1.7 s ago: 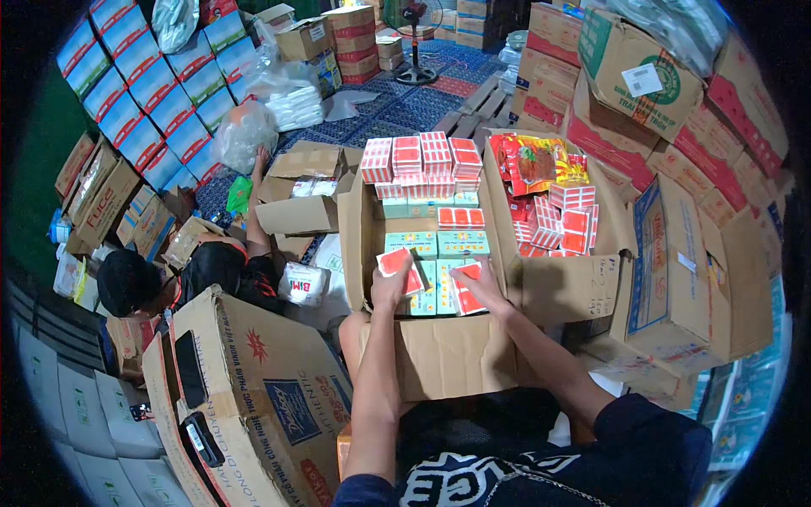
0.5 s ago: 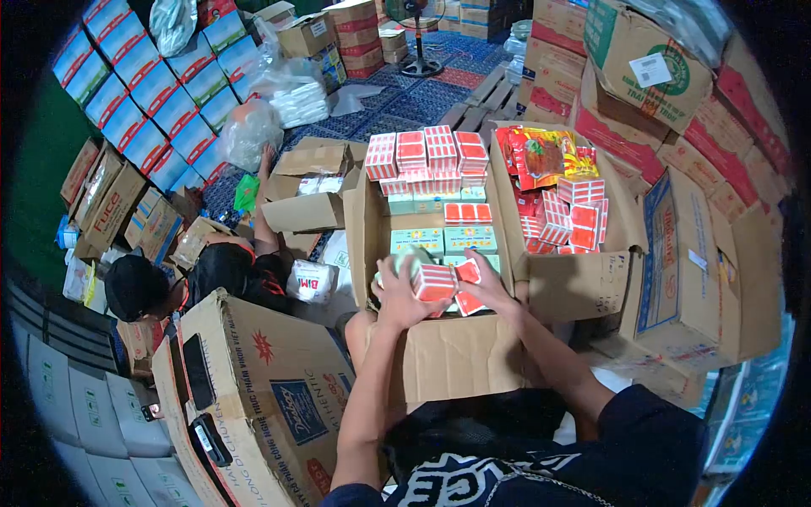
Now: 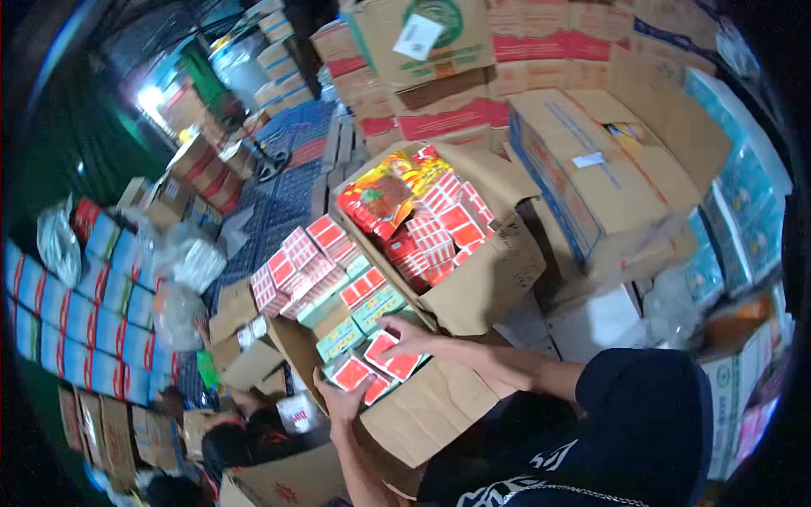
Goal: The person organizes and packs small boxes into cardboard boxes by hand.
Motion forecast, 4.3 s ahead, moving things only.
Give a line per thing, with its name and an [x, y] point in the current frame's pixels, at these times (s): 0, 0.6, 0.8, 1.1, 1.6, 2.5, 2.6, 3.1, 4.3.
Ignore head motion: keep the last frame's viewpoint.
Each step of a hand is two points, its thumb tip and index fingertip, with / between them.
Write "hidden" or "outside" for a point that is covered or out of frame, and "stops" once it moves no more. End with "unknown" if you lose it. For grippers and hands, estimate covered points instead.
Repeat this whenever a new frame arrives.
red-and-white card pack with green box: [356, 376] [352, 366] [336, 291] [403, 216] [403, 232] [433, 256] [431, 256] [431, 256] [417, 267]
red-and-white card pack: [394, 355] [375, 343] [370, 295] [397, 270] [450, 223] [467, 217] [465, 217] [464, 217] [459, 212]
left hand: [373, 380]/[317, 368] [376, 365]/[310, 346] [378, 306]/[291, 279] [440, 235]/[358, 203] [426, 226]/[413, 220] [455, 255]/[439, 245] [453, 258]/[441, 248] [456, 259]/[435, 249] [444, 280]/[388, 273]
right hand: [382, 359]/[378, 320] [380, 339]/[369, 315] [383, 285]/[383, 269] [446, 226]/[424, 222] [476, 220]/[460, 212] [481, 210]/[472, 206] [480, 210]/[471, 206] [477, 211]/[468, 207] [558, 206]/[559, 154]

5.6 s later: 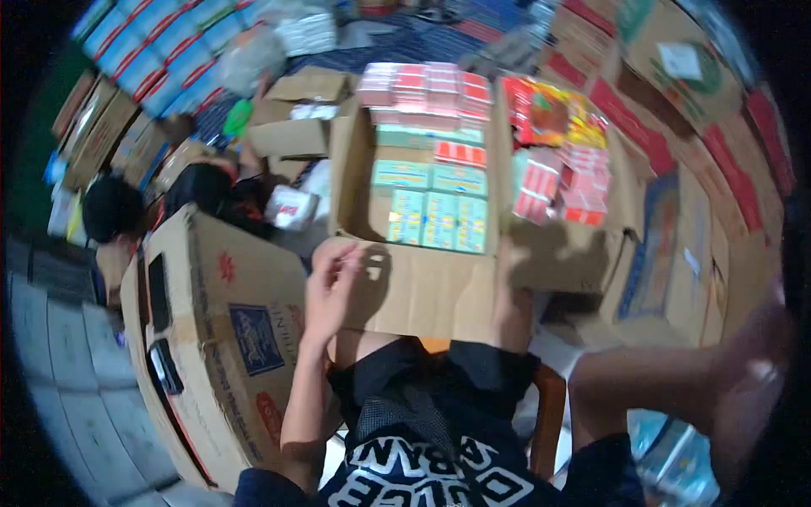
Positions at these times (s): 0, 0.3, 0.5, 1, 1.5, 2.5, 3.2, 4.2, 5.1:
mint green box with yellow print: [405, 217] [405, 217] [405, 217] [405, 217] [411, 208] [399, 203] [456, 199] [594, 195] [594, 195]
left hand: [355, 260]/[357, 244] [348, 270]/[350, 259] [357, 267]/[358, 258] [401, 236]/[397, 224] [441, 223]/[387, 195] [415, 209]/[374, 193] [412, 203]/[412, 206] [429, 224]/[419, 212] [405, 261]/[406, 253]

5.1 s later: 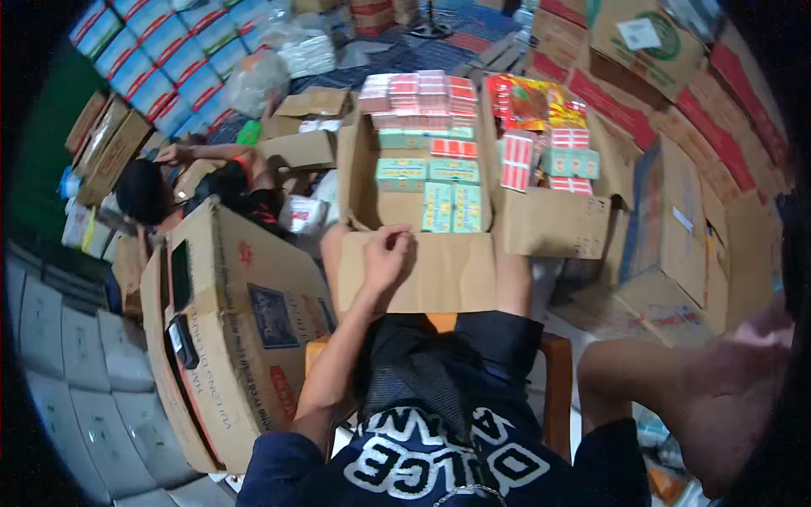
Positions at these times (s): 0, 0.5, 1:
left hand: [407, 235]/[408, 229] [419, 254]/[416, 232] [447, 311]/[464, 280]
right hand: [729, 403]/[756, 367] [697, 396]/[737, 337] [502, 319]/[506, 308]

